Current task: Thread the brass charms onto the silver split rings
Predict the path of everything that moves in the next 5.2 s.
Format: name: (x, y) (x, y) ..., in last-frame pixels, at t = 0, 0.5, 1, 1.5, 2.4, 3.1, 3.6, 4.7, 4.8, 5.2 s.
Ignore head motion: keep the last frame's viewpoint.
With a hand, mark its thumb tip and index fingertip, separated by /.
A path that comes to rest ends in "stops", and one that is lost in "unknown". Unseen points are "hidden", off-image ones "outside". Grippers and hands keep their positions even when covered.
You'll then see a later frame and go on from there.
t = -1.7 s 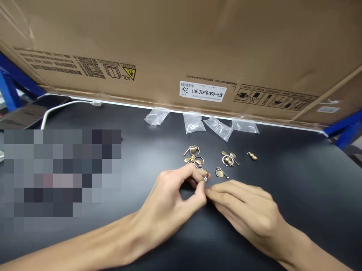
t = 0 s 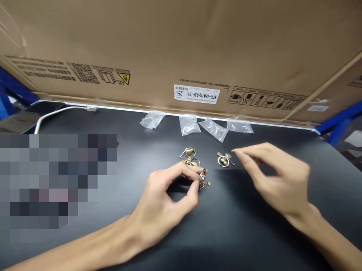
silver split ring with brass charms: (203, 179) (202, 177) (202, 179) (207, 186) (206, 189) (204, 184) (215, 204) (198, 178) stops
brass gourd charm: (242, 161) (238, 166) (234, 170) (210, 187) (211, 197) hidden hidden hidden hidden hidden
left hand: (195, 184)/(199, 187) (194, 182)/(198, 186) (195, 185)/(199, 189) (201, 195)/(205, 198) (200, 188)/(205, 190) (195, 179)/(194, 191) (199, 193)/(206, 202) (164, 147)/(147, 154) (165, 147)/(147, 154) (176, 154)/(164, 165)
right hand: (243, 158)/(236, 156) (244, 153)/(245, 156) (234, 161)/(235, 167) (215, 187)/(214, 192) (217, 189)/(213, 193) (216, 191)/(212, 194) (215, 201)/(219, 212) (233, 154)/(246, 169) (233, 154)/(245, 169) (227, 162)/(234, 171)

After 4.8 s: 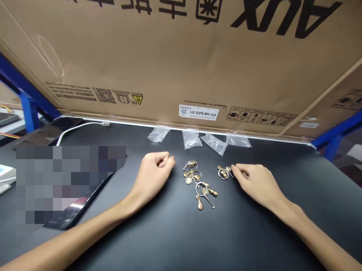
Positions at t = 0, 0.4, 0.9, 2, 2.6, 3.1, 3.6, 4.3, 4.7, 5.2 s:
silver split ring with brass charms: (201, 189) (201, 189) (203, 196) (205, 193) (211, 194) (209, 202) (213, 206) (209, 211) (192, 206) hidden
left hand: (172, 160)/(157, 166) (181, 167)/(171, 176) (195, 190)/(195, 193) (212, 199)/(204, 200) (213, 195)/(214, 198) (207, 204)/(203, 208) (198, 198)/(202, 199) (203, 198)/(213, 197) (191, 190)/(202, 192) (193, 191)/(199, 188)
right hand: (233, 167)/(245, 182) (228, 174)/(234, 183) (216, 199)/(212, 199) (210, 210)/(206, 197) (215, 199)/(207, 193) (211, 208)/(211, 217) (218, 208)/(221, 229) (207, 217)/(213, 233) (229, 197)/(232, 204) (221, 188)/(218, 181)

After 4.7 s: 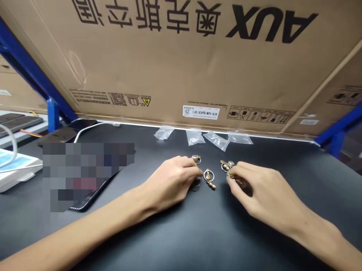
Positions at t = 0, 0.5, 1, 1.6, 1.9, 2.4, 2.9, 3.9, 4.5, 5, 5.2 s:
silver split ring with brass charms: (196, 184) hidden hidden (191, 191) stops
silver split ring with brass charms: (209, 176) (209, 176) (208, 181) (215, 174) (213, 170) (211, 171) (212, 170) (208, 179) (201, 178) (202, 189) (202, 189)
left hand: (194, 175)/(205, 179) (196, 176)/(202, 175) (205, 181)/(206, 179) (207, 177)/(212, 179) (213, 174)/(215, 180) (212, 172)/(213, 181) (210, 176)/(211, 182) (207, 174)/(211, 176) (198, 173)/(207, 173) (202, 184)/(206, 187) (197, 172)/(201, 173)
right hand: (231, 180)/(234, 189) (223, 174)/(220, 170) (215, 182)/(216, 184) (223, 175)/(218, 175) (215, 178)/(209, 170) (219, 178)/(212, 179) (215, 181)/(213, 188) (209, 191)/(213, 208) (218, 198)/(217, 207) (232, 165)/(229, 163) (231, 164)/(228, 161)

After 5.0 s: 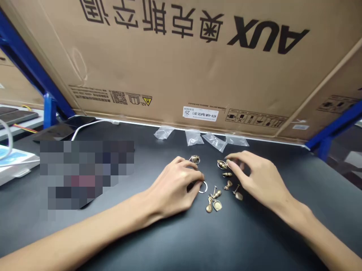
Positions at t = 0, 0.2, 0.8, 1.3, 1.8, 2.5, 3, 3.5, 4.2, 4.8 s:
silver split ring with brass charms: (222, 164) (222, 163) (219, 162) (207, 170) (208, 171) (211, 169) (211, 169) (215, 175) (215, 171) (209, 181)
left hand: (201, 183)/(205, 186) (196, 172)/(201, 173) (202, 169)/(210, 160) (207, 170)/(208, 173) (214, 170)/(209, 179) (214, 174)/(213, 178) (213, 171)/(212, 178) (207, 181)/(211, 181) (210, 170)/(210, 183) (207, 177)/(212, 178)
right hand: (230, 165)/(226, 164) (229, 165)/(226, 162) (225, 168)/(224, 168) (217, 181)/(212, 171) (214, 181)/(207, 179) (217, 177)/(213, 184) (215, 177)/(207, 179) (210, 183)/(210, 198) (215, 182)/(212, 194) (209, 192)/(217, 214)

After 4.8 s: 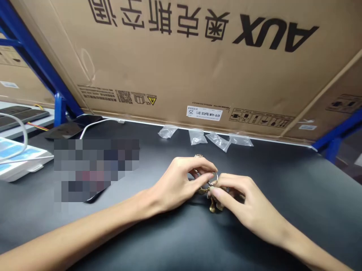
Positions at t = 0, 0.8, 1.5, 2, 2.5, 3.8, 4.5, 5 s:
silver split ring with brass charms: (213, 179) (204, 193) stops
silver split ring with brass charms: (199, 157) (199, 157) (195, 156) (208, 165) (216, 166) (216, 171) (217, 173) (218, 174)
left hand: (211, 175)/(216, 176) (204, 183)/(212, 184) (198, 154)/(201, 154) (206, 163)/(207, 165) (219, 165)/(215, 172) (217, 168)/(215, 179) (218, 173)/(216, 183) (211, 179)/(210, 183)
right hand: (213, 190)/(221, 211) (236, 166)/(232, 169) (227, 171)/(221, 166) (218, 175)/(212, 165) (217, 177)/(216, 183) (218, 176)/(212, 178) (222, 176)/(213, 174) (216, 180)/(217, 194)

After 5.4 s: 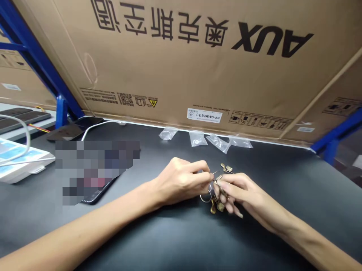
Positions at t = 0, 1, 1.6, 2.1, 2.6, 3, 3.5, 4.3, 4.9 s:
silver split ring with brass charms: (217, 178) (215, 178) (198, 166) (198, 171) stops
left hand: (208, 181)/(207, 186) (212, 173)/(225, 173) (194, 162)/(202, 164) (192, 153)/(193, 158) (185, 148)/(172, 155) (185, 148)/(172, 156) (185, 149)/(172, 155) (188, 152)/(174, 157) (189, 156)/(177, 162)
right hand: (218, 184)/(220, 201) (217, 186)/(223, 206) (242, 161)/(242, 169) (246, 157)/(246, 166) (243, 155)/(253, 170) stops

